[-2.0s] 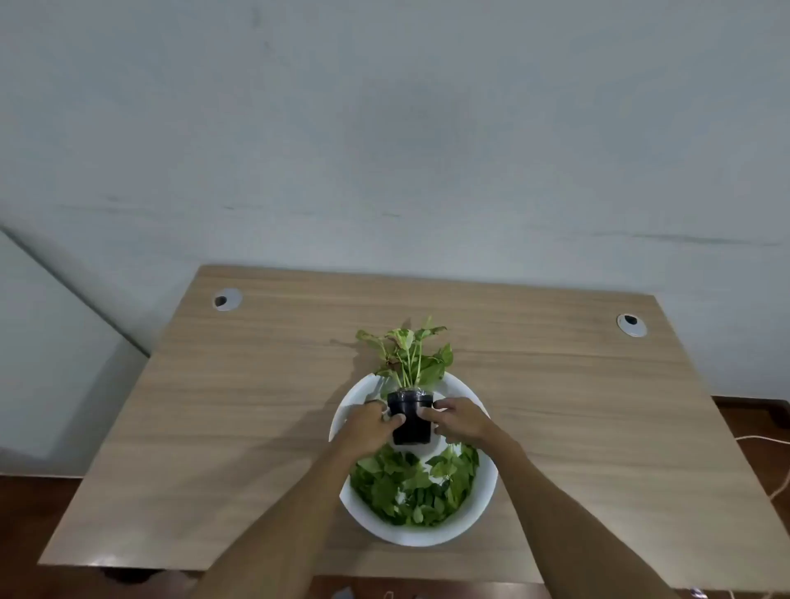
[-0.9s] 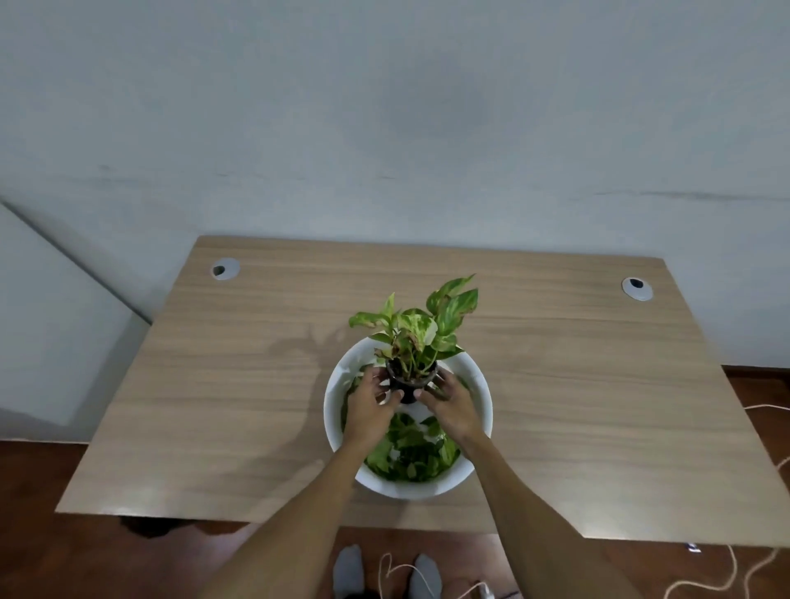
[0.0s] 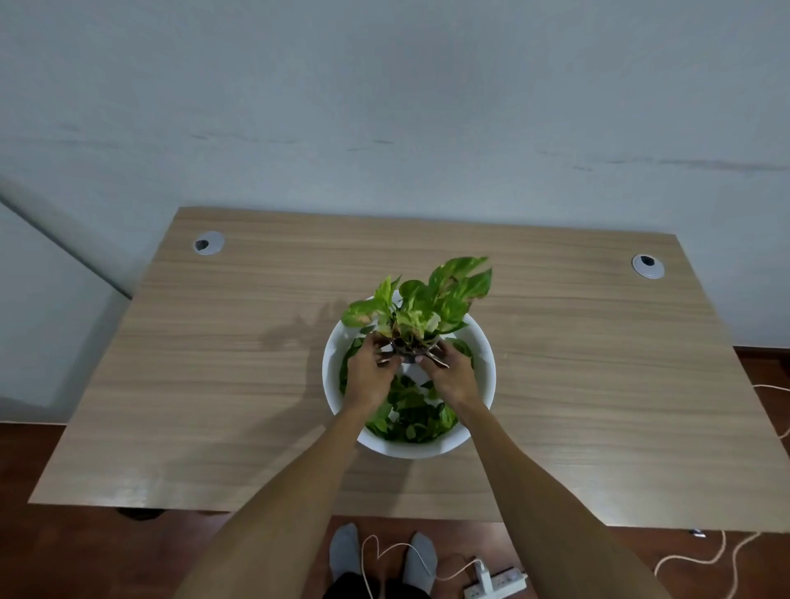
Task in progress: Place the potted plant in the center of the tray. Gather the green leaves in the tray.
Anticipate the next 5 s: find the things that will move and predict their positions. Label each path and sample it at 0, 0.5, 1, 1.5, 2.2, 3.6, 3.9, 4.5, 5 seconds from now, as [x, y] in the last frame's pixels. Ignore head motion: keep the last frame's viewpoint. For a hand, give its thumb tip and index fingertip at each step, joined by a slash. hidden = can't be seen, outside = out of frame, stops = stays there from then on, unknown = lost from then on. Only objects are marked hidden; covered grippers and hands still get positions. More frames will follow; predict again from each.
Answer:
potted plant in a small black pot: [412, 330] [416, 385] stops
pile of loose green leaves: [411, 413] [411, 413] [414, 475] [416, 500] [428, 494] [414, 414] [401, 441] [382, 462] [393, 461]
left hand: [400, 356]/[392, 337] [366, 362]/[375, 347] [370, 436]/[383, 405] [374, 484]/[391, 471] [390, 440]/[407, 412] [391, 404]/[395, 382] [365, 432]/[362, 421] [360, 444]/[361, 417] [369, 434]/[375, 414]
right hand: [420, 356]/[423, 337] [464, 368]/[451, 356] [452, 443]/[453, 414] [438, 504]/[435, 479] [451, 500]/[445, 464] [426, 421]/[434, 390] [432, 426]/[441, 408] [405, 442]/[415, 418] [416, 445]/[423, 419]

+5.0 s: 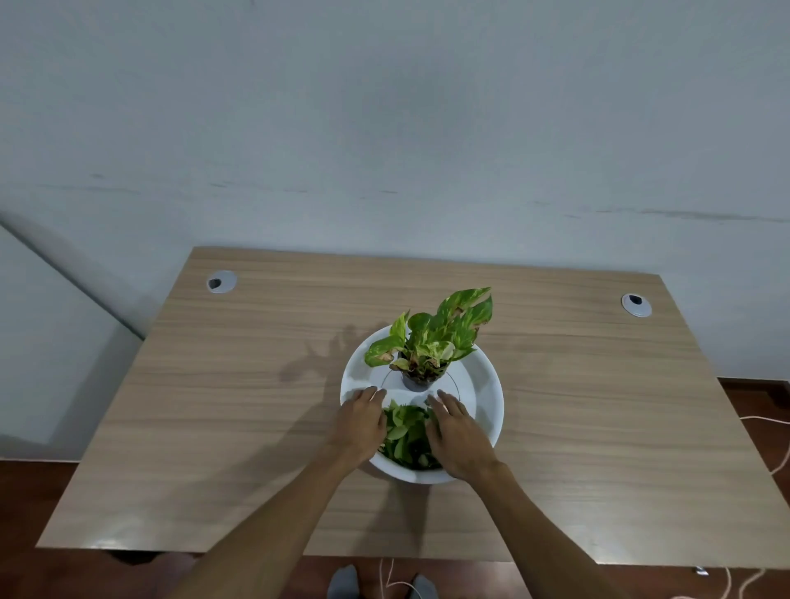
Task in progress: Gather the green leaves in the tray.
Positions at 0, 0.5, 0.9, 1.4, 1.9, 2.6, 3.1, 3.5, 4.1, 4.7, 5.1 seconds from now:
pile of loose green leaves: [409, 436] [405, 461] [429, 449] [421, 460] [428, 434] [431, 421] [436, 422] [437, 446] [419, 444] [434, 444] [435, 444]
left hand: [379, 408]/[383, 387] [379, 440]/[380, 413] [402, 424]/[399, 397] [399, 431]/[390, 419] [400, 411]/[390, 393] [404, 408]/[393, 397] [418, 410]/[405, 405] [424, 434]/[421, 443] [398, 417]/[402, 423] [414, 436]/[414, 443] [426, 436]/[424, 444]
right hand: [431, 418]/[433, 392] [420, 446]/[419, 416] [429, 457]/[418, 431] [436, 447]/[435, 421] [454, 424]/[456, 393] [451, 413]/[460, 405] [451, 410]/[453, 407] [441, 430]/[450, 450] [436, 444]/[434, 452] [445, 436]/[445, 436] [432, 448]/[443, 454]

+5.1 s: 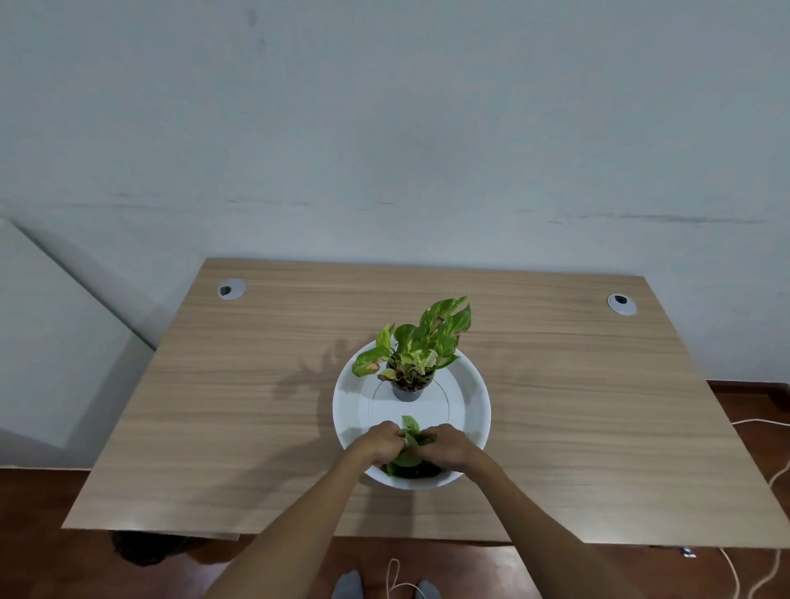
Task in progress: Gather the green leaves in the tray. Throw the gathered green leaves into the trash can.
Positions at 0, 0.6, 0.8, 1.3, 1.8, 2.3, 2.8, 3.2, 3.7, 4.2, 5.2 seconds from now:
pile of loose green leaves: [412, 448] [408, 452] [415, 456] [423, 456] [419, 453] [415, 462] [414, 451] [416, 448] [415, 462] [417, 459] [398, 394]
left hand: [403, 441]/[402, 449] [388, 444]/[398, 436] [395, 437]/[399, 420] [411, 477]/[411, 438] [403, 452]/[405, 441] [405, 453]/[404, 462] [406, 444]/[402, 453] [407, 444]/[403, 454] [405, 453]/[401, 462] [408, 453]/[398, 465] [392, 392]/[395, 394]
right hand: [407, 452]/[421, 459] [413, 471]/[411, 431] [425, 469]/[419, 433] [422, 472]/[424, 439] [417, 460]/[420, 455] [415, 457]/[413, 451] [414, 449]/[413, 441] [413, 449]/[412, 441] [413, 460]/[411, 451] [413, 458]/[411, 451] [398, 397]/[397, 386]

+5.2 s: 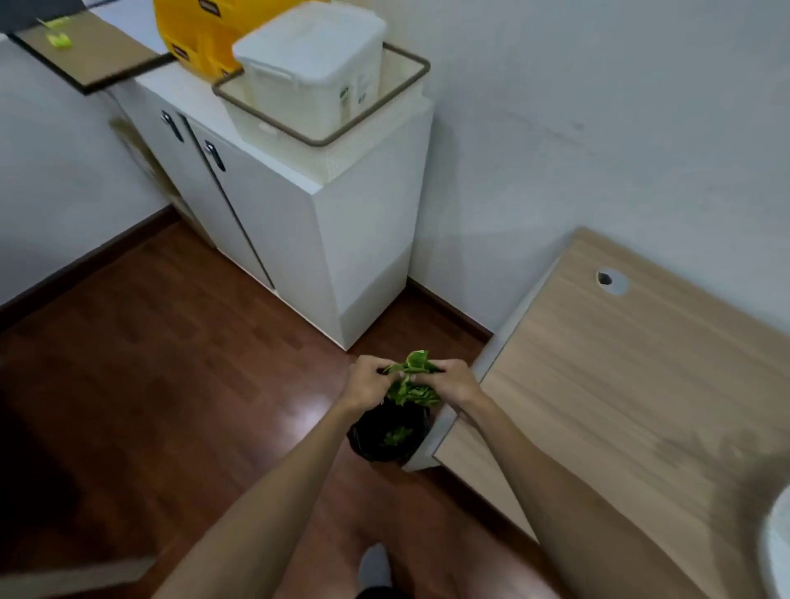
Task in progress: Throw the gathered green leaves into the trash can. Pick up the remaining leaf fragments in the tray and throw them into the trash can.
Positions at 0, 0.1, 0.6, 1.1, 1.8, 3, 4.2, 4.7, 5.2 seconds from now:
pile of loose green leaves: [411, 380] [407, 380] [366, 373] [195, 375] [87, 462] hidden hidden hidden hidden
small green leaf fragments: [407, 471] [407, 471] [407, 471] [407, 471] [407, 471] [407, 471] [190, 463] [306, 446] [416, 430]
left hand: [403, 376]/[406, 379] [398, 375]/[403, 379] [353, 366]/[363, 371] [164, 348]/[191, 362] [64, 424]/[84, 429] [145, 511]/[154, 518] [96, 473]/[100, 472] [276, 442]/[280, 439] [358, 416]/[360, 413]
right hand: [408, 381]/[409, 372] [398, 379]/[404, 372] [363, 364]/[369, 365] [186, 352]/[196, 342] [26, 397]/[46, 400] [159, 512]/[176, 507] [168, 468]/[160, 466] [330, 443]/[317, 401] [428, 427]/[409, 397]

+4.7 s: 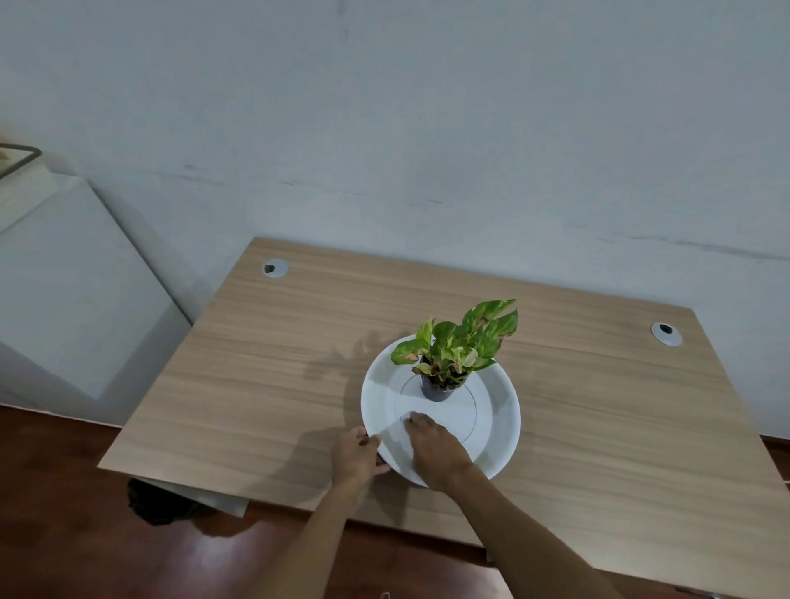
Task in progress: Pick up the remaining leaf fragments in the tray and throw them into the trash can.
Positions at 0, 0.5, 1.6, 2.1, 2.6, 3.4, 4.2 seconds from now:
small green leaf fragments: [370, 456] [485, 461] [466, 465] [474, 492] [444, 494] [434, 492] [398, 456]
left hand: [377, 438]/[379, 436] [443, 431]/[443, 429] [440, 440]/[442, 441] [437, 455]/[436, 468] [436, 467]/[458, 455] [434, 462]/[451, 457] [399, 429]/[418, 419]
right hand: [421, 447]/[411, 410] [506, 448]/[488, 422] [480, 465]/[464, 467] [481, 494]/[474, 489] [454, 487]/[443, 482] [463, 450]/[450, 449] [456, 463]/[446, 457]

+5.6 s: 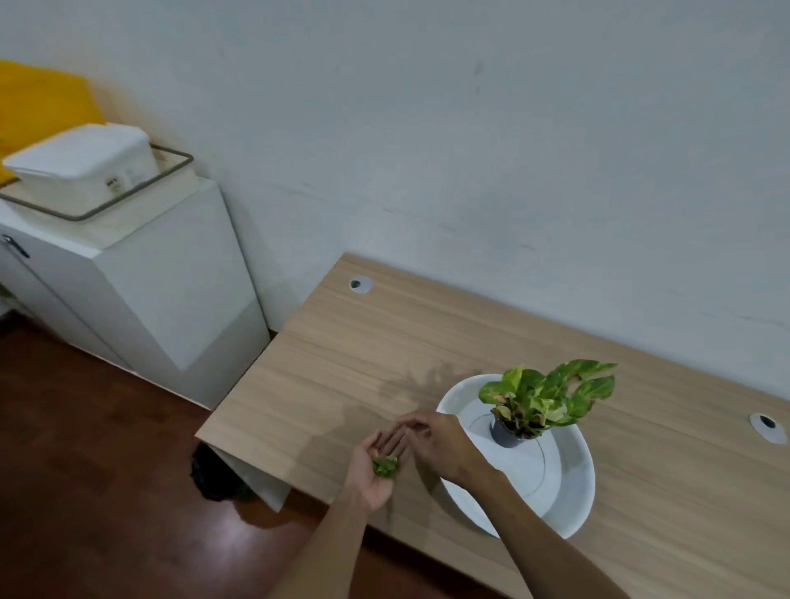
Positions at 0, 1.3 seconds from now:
small green leaf fragments: [385, 466] [317, 401]
left hand: [381, 435]/[399, 428] [317, 369]/[338, 356]
right hand: [411, 431]/[397, 424] [418, 382]/[440, 345]

